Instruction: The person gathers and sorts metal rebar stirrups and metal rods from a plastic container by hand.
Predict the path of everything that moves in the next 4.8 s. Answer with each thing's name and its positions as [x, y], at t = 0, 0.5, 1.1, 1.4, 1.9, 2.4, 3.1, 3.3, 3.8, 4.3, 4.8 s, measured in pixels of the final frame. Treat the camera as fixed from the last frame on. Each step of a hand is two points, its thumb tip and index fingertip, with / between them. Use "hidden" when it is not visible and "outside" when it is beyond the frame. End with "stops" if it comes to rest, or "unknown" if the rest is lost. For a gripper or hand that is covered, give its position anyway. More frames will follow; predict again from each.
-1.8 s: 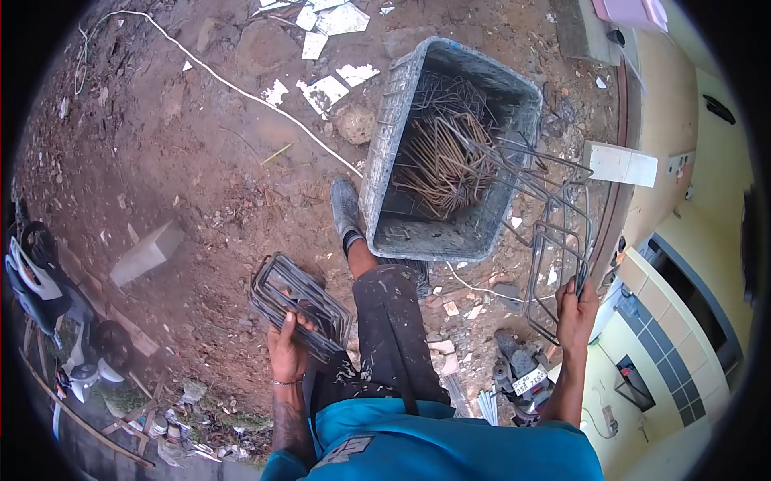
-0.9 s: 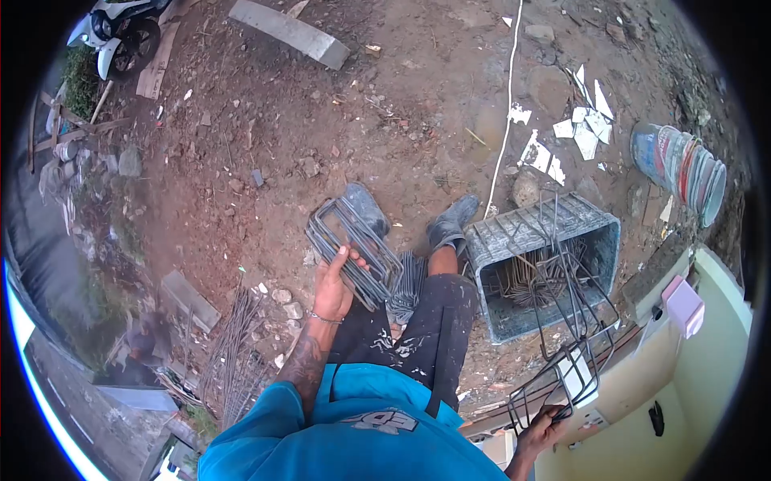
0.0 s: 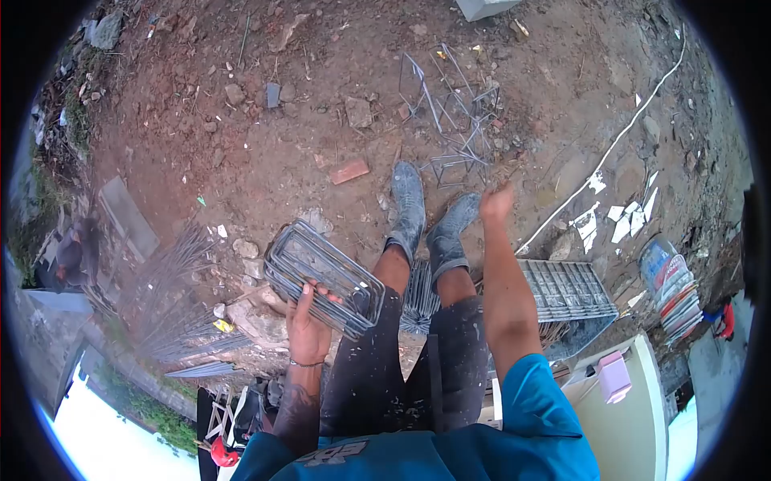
stack of rectangular rebar stirrups: [323, 277] [350, 271] [307, 261] [210, 237] [246, 144] [228, 183] [235, 183] [239, 182] [243, 184] [242, 186] [264, 186]
tangled bunch of rebar stirrups: [452, 114] [439, 125] stops
single rectangular rebar stirrup: hidden [417, 94] [417, 94] [417, 94] [415, 94] [367, 165] [318, 159] [318, 159] [283, 175] [296, 158] [294, 154]
left hand: [307, 286]/[314, 282] [333, 284]/[341, 279] [289, 266]/[300, 263] [204, 228]/[213, 228] [230, 138]/[237, 136] [222, 172]/[229, 171] [237, 176]/[239, 169] [241, 176]/[243, 169] [248, 178]/[251, 172] [243, 182]/[249, 176] [268, 183]/[274, 171]
right hand: [493, 185]/[500, 183] [472, 205]/[474, 203] [382, 242]/[376, 219] [301, 225]/[314, 209] [397, 120]/[396, 113] [357, 161]/[355, 157] [287, 160]/[291, 148] [292, 165]/[292, 154] [277, 187]/[270, 183] [283, 144]/[279, 143] [289, 142]/[286, 142]

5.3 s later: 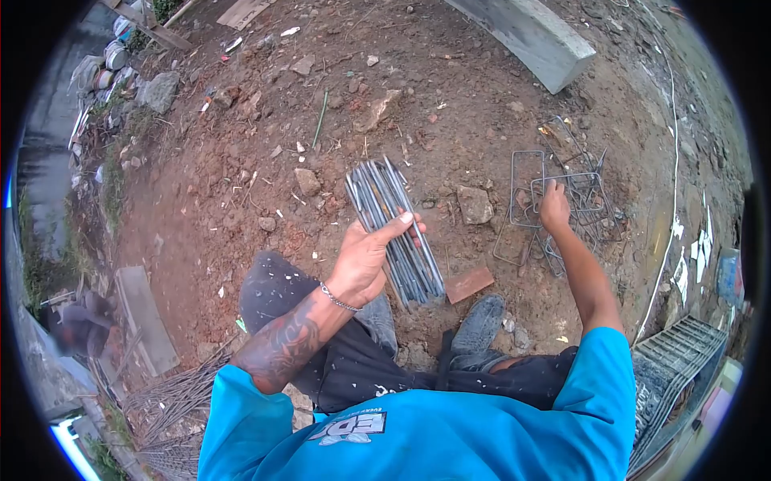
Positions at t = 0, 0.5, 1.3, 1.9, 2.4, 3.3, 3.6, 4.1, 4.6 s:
stack of rectangular rebar stirrups: [394, 233] [386, 229] [404, 237] [429, 227] [423, 236] [392, 246] [393, 246] [392, 246] [383, 242]
single rectangular rebar stirrup: [528, 188] [506, 181] [429, 227] hidden hidden hidden hidden hidden hidden
single rectangular rebar stirrup: hidden hidden hidden [581, 248] [570, 251] [483, 226] [463, 218] [411, 237] [405, 234]
left hand: [409, 219]/[407, 213] [404, 219]/[399, 209] [413, 230]/[413, 217] [430, 218]/[430, 210] [427, 227]/[426, 219] [408, 226]/[399, 214] [409, 227]/[400, 218] [407, 223]/[404, 218] [399, 216]/[405, 209]
right hand: [543, 197]/[550, 189] [523, 196]/[522, 185] [428, 259]/[427, 244] [523, 228]/[526, 221] [555, 263]/[563, 255] [538, 227]/[527, 227] [523, 249]/[517, 240] [461, 297]/[465, 287] [451, 299]/[454, 291]

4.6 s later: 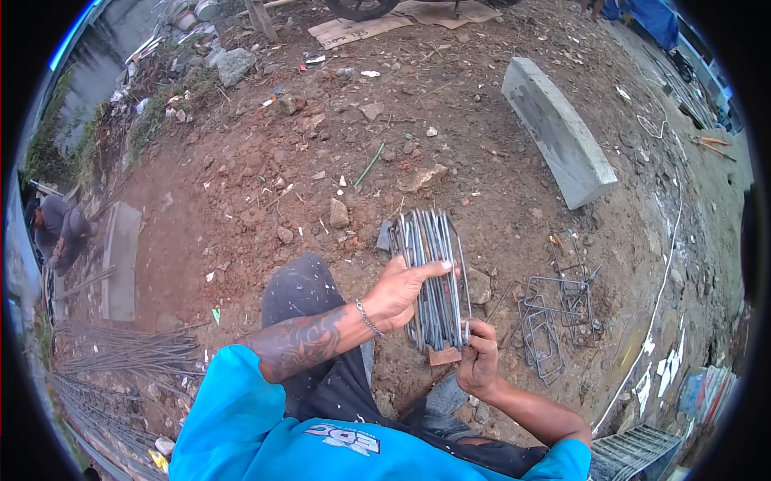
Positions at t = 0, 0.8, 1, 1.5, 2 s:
stack of rectangular rebar stirrups: [428, 280] [426, 287] [428, 259] hidden hidden
left hand: [449, 264]/[452, 261] [440, 265]/[436, 262] [429, 235]/[449, 236] unknown
right hand: [460, 344]/[467, 337] [440, 303]/[434, 290] [448, 285]/[440, 285] unknown

